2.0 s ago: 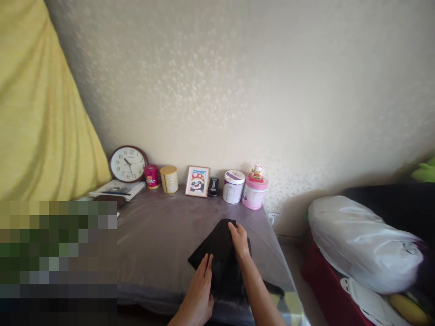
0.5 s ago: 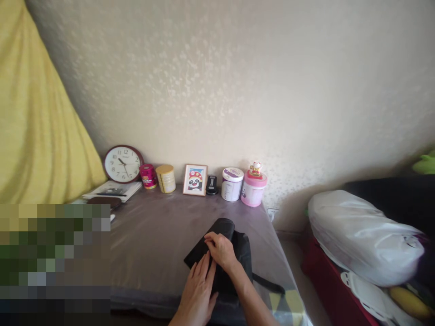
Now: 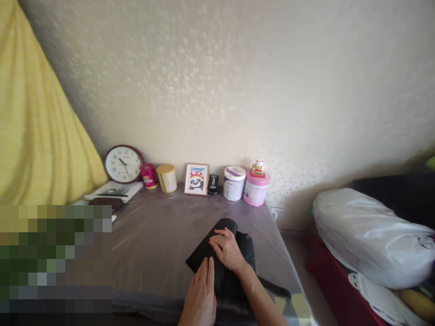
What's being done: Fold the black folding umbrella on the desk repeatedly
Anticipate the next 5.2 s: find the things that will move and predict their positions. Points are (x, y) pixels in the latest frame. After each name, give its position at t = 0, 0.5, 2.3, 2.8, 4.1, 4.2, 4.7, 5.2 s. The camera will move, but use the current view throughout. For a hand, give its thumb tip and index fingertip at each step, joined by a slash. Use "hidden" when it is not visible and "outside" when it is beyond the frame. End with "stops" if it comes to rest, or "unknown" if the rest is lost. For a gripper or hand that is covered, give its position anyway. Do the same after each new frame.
black folding umbrella: (221, 258) (221, 258) (230, 263) (232, 264) (228, 262) stops
left hand: (204, 295)/(213, 259) (203, 299)/(212, 257) (210, 297)/(210, 258) (212, 301)/(211, 261) (216, 298)/(220, 264) (215, 302)/(220, 261) (209, 304)/(217, 259) (207, 303)/(216, 260)
right hand: (213, 243)/(208, 243) (224, 236)/(218, 232) (250, 262)/(244, 259) (259, 250)/(256, 251) (218, 239)/(213, 240) (218, 241)/(212, 242) (223, 225)/(218, 225) (222, 234)/(217, 232)

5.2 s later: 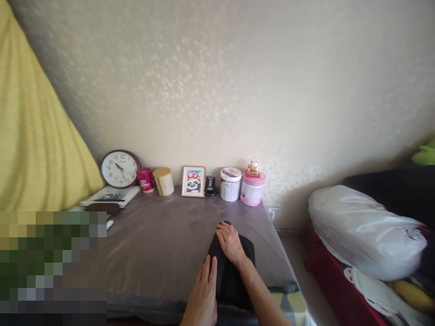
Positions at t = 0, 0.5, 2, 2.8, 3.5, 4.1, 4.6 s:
left hand: (205, 303)/(214, 260) (208, 296)/(213, 258) (205, 302)/(203, 260) (210, 292)/(217, 262) (210, 294)/(213, 259) (208, 296)/(210, 259) (202, 301)/(208, 260)
right hand: (219, 234)/(214, 233) (257, 246)/(253, 248) (213, 234)/(210, 241) (212, 246)/(206, 247) (212, 245)/(206, 247) (227, 238)/(223, 233) (223, 247)/(219, 238)

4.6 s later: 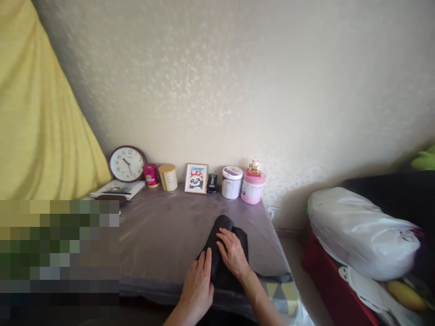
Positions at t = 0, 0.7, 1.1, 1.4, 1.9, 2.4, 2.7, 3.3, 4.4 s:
left hand: (203, 286)/(209, 250) (204, 284)/(209, 249) (203, 285)/(209, 250) (203, 286)/(209, 251) (204, 284)/(203, 251) (203, 279)/(205, 261) (209, 276)/(211, 250) (205, 277)/(209, 249) (202, 284)/(207, 248)
right hand: (223, 239)/(219, 231) (243, 240)/(243, 241) (233, 227)/(231, 230) (221, 224)/(222, 220) (214, 228)/(214, 222) (211, 236)/(207, 231) (210, 237)/(204, 233) (218, 220)/(214, 218) (241, 239)/(240, 238)

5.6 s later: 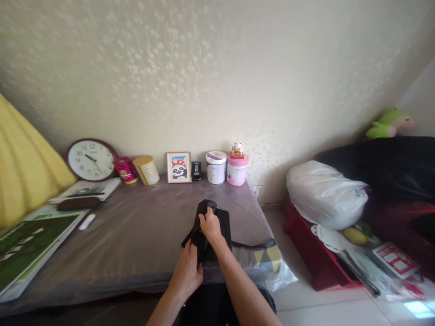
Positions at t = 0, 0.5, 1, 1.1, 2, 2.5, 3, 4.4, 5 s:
left hand: (195, 264)/(198, 239) (196, 263)/(193, 236) (196, 265)/(193, 240) (199, 262)/(193, 239) (198, 262)/(195, 233) (197, 257)/(194, 232) (198, 255)/(194, 232) (197, 259)/(191, 229) (196, 260)/(192, 234)
right hand: (202, 215)/(206, 211) (198, 218)/(197, 215) (197, 225)/(192, 219) (197, 225)/(191, 219) (204, 204)/(200, 203) (230, 213)/(227, 211) (217, 217)/(219, 212) (196, 220)/(192, 216) (199, 217)/(193, 215)

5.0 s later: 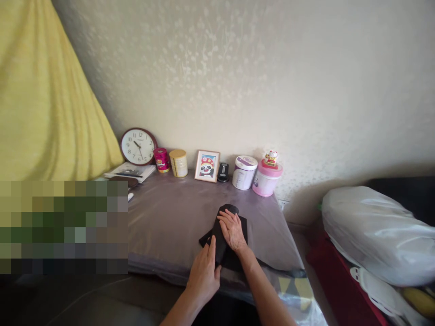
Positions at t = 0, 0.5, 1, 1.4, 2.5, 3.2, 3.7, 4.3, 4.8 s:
black folding umbrella: (224, 235) (225, 237) (226, 236) (224, 236) (222, 237) (219, 239) (227, 239) (230, 238) (234, 238)
left hand: (214, 266)/(213, 237) (213, 265)/(212, 237) (214, 264)/(211, 238) (214, 263)/(211, 238) (214, 274)/(218, 245) unknown
right hand: (221, 222)/(216, 218) (238, 210)/(237, 205) (243, 225)/(242, 222) (231, 227)/(233, 218) (224, 219)/(235, 216) (223, 219)/(234, 215) (234, 218)/(236, 214) (236, 221)/(244, 215) (242, 224)/(243, 218)

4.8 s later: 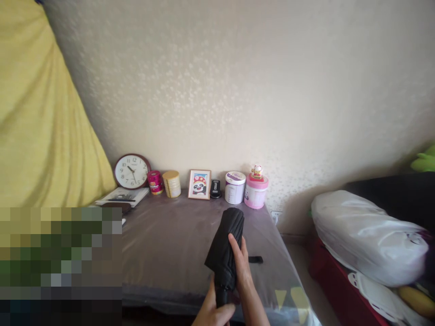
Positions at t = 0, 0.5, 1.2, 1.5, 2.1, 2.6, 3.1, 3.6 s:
black folding umbrella: (226, 252) (230, 254) (234, 256) (235, 258) (235, 261) (234, 262) (233, 260) (230, 254)
left hand: (234, 304)/(226, 274) (233, 306)/(219, 266) unknown
right hand: (233, 236)/(235, 231) (236, 237)/(234, 232) (235, 238)/(236, 236) (239, 239)/(235, 237) (241, 241)/(234, 241) (236, 244)/(235, 241) (232, 244)/(234, 242) (233, 247)/(238, 239)

